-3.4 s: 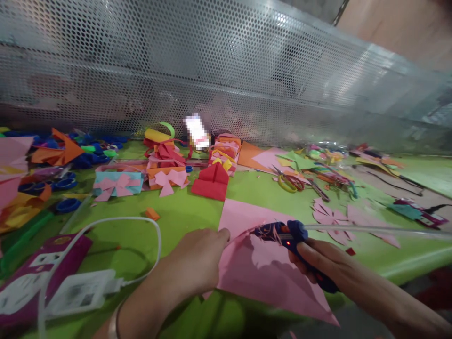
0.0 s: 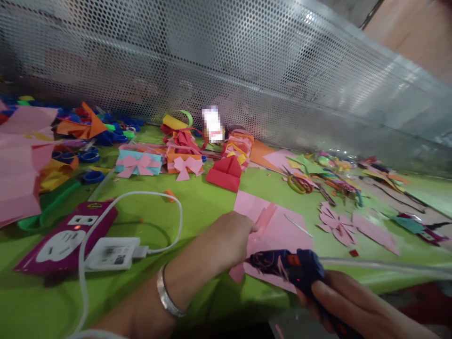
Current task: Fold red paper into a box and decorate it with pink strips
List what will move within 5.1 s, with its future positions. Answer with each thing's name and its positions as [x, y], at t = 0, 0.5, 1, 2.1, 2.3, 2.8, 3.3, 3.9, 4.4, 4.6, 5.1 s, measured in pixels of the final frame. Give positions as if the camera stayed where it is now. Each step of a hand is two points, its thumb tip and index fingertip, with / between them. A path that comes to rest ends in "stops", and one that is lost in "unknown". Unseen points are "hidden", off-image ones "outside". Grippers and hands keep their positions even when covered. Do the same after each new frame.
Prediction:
dark blue hot glue gun: [298, 267] [437, 213] [401, 207] [382, 213] stops
folded pink paper strip: [254, 238] [250, 239] [252, 230] [238, 200] [234, 204] [241, 199] [244, 193] [243, 195] [236, 179] [236, 182] [229, 189]
left hand: [238, 247]/[257, 235] [236, 236]/[256, 226] [227, 212]/[233, 216] [227, 201]/[226, 207] [233, 205]/[229, 211] [234, 203]/[231, 206] [226, 198]/[223, 199] [247, 197]/[245, 199] [224, 173]/[215, 178] [223, 165]/[209, 176] [240, 176]/[233, 190]
right hand: [304, 279]/[305, 309] [422, 221]/[387, 245] [406, 219]/[397, 214] [256, 199]/[248, 199] [241, 213]/[238, 208] [263, 198]/[256, 201] [274, 195]/[272, 203] [252, 198]/[247, 198] [266, 188]/[260, 195] [259, 192]/[259, 202] [249, 214]/[252, 219]

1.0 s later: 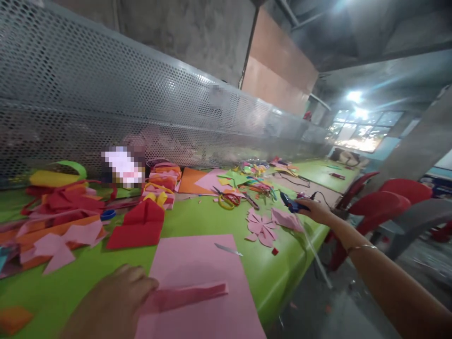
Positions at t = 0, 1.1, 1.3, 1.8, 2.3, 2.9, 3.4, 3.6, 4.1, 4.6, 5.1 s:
dark blue hot glue gun: [292, 203] [285, 214] stops
folded pink paper strip: [185, 297] [153, 270] [150, 278] [163, 263] [163, 255] [155, 263] [141, 246] [133, 256] [117, 275] [130, 251] [26, 277]
left hand: [144, 292]/[158, 291] [132, 284]/[135, 291] [144, 284]/[143, 293] [149, 278]/[147, 283] [134, 277]/[131, 281] [152, 269]/[151, 273] [103, 259]/[95, 269] [77, 262]/[76, 275] [122, 257]/[130, 270] [118, 268]/[108, 286] [54, 249]/[27, 295]
right hand: [301, 208]/[296, 206] [177, 256]/[169, 260] [163, 284]/[159, 278] [191, 245]/[186, 252] [202, 237]/[203, 246] [173, 257]/[168, 258] [191, 233]/[187, 243] [179, 246]/[182, 257] [157, 293]/[170, 292] [159, 287]/[179, 284] [168, 285]/[172, 290]

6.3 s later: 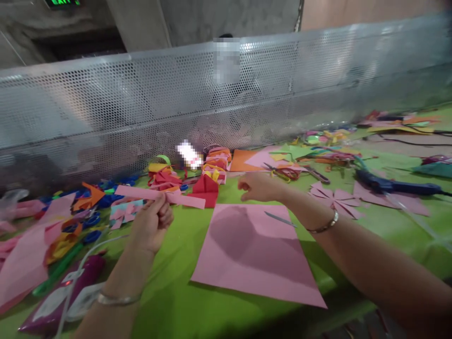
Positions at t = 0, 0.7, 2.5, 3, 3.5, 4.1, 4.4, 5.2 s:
dark blue hot glue gun: [385, 186] [385, 186] hidden hidden hidden [314, 241] [313, 243] [347, 226]
folded pink paper strip: [161, 197] [186, 210] [237, 230] [217, 223] [215, 253] [220, 263] [219, 266] [222, 259]
large pink paper sheet: [254, 250] [262, 215] [254, 216] stops
left hand: [167, 194]/[163, 205] [188, 201]/[179, 213] [234, 231]/[246, 230] [247, 219]/[247, 227] [242, 212]/[245, 206] [255, 218]/[257, 219] [255, 220]/[257, 221] [254, 224]/[255, 221]
right hand: [242, 199]/[240, 191] [234, 194]/[221, 185] unknown

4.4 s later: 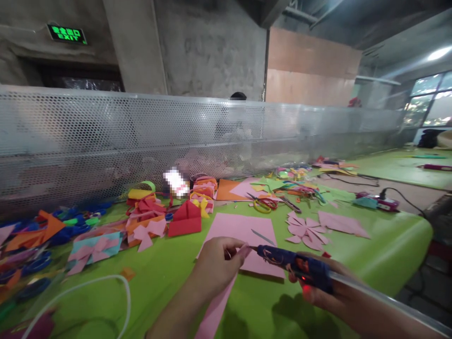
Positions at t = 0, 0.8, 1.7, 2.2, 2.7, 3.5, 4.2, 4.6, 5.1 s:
dark blue hot glue gun: [304, 267] [326, 250] [335, 209] stops
folded pink paper strip: [218, 305] [222, 296] [228, 251] [235, 226] [231, 213] [211, 225] [208, 229] [212, 237] [245, 261]
red folded paper box: [185, 219] [185, 219] [185, 219] [192, 219] [187, 234] [187, 226] [188, 227] [192, 230] [198, 235]
left hand: [253, 248]/[252, 250] [252, 252]/[250, 250] [204, 216]/[204, 222] [193, 234]/[200, 214] [185, 243]/[192, 234] [187, 234]/[188, 229] [188, 236]/[191, 229] [190, 239]/[198, 231] [204, 249]/[208, 244]
right hand: [299, 289]/[293, 267] [315, 259]/[316, 255] [211, 228]/[216, 229] [227, 209]/[232, 208] [227, 212]/[231, 217] [213, 222]/[217, 234] [215, 226]/[218, 236] [215, 233]/[226, 244] [220, 243]/[223, 251]

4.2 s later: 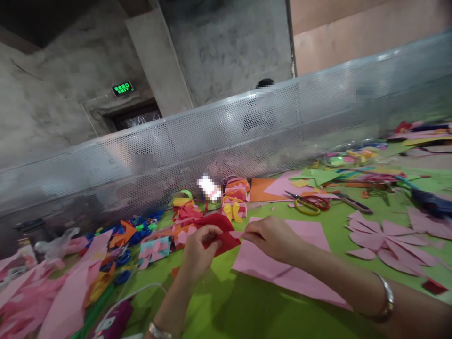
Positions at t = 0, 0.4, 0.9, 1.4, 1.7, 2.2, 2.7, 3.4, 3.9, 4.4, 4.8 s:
folded pink paper strip: [239, 235] [244, 244] [285, 274] [285, 272] [286, 272] [285, 275] [285, 277] [282, 276] [279, 278] [288, 257] [279, 266]
red folded paper box: [220, 233] [223, 236] [229, 241] [229, 240] [228, 241] [227, 240] [228, 241] [228, 237] [229, 238] [230, 208] [216, 223]
left hand: [219, 242]/[222, 235] [223, 245]/[229, 237] [237, 256]/[241, 251] [235, 251]/[242, 251] [234, 251]/[240, 250] [237, 258]/[241, 254] [237, 260]/[242, 253] [236, 257]/[244, 245] [237, 259]/[246, 245] [219, 224]/[206, 212] [235, 236]/[231, 236]
right hand: [245, 232]/[250, 242] [246, 240]/[260, 252] [253, 250]/[259, 260] [255, 251]/[256, 260] [254, 250]/[256, 261] [255, 255]/[255, 262] [258, 258]/[256, 264] [247, 255]/[250, 254] [248, 256]/[249, 258] [249, 223]/[255, 231] [243, 237]/[258, 251]

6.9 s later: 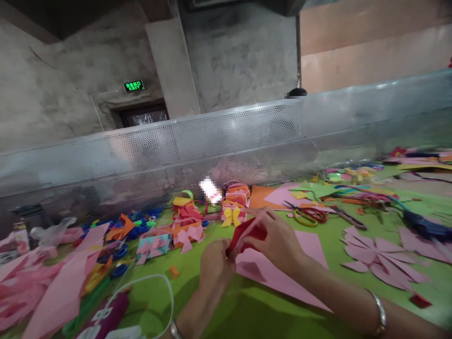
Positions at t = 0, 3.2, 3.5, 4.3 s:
folded pink paper strip: [245, 235] [236, 259] [235, 251] [237, 242]
red folded paper box: [245, 235] [202, 222] [205, 223] [209, 226]
left hand: [237, 247]/[240, 255] [215, 231]/[219, 219] [219, 231]/[223, 220] [224, 233]/[226, 222]
right hand: [247, 235]/[244, 217] [231, 280]/[236, 283] [228, 267]/[231, 280] [232, 255]/[234, 269]

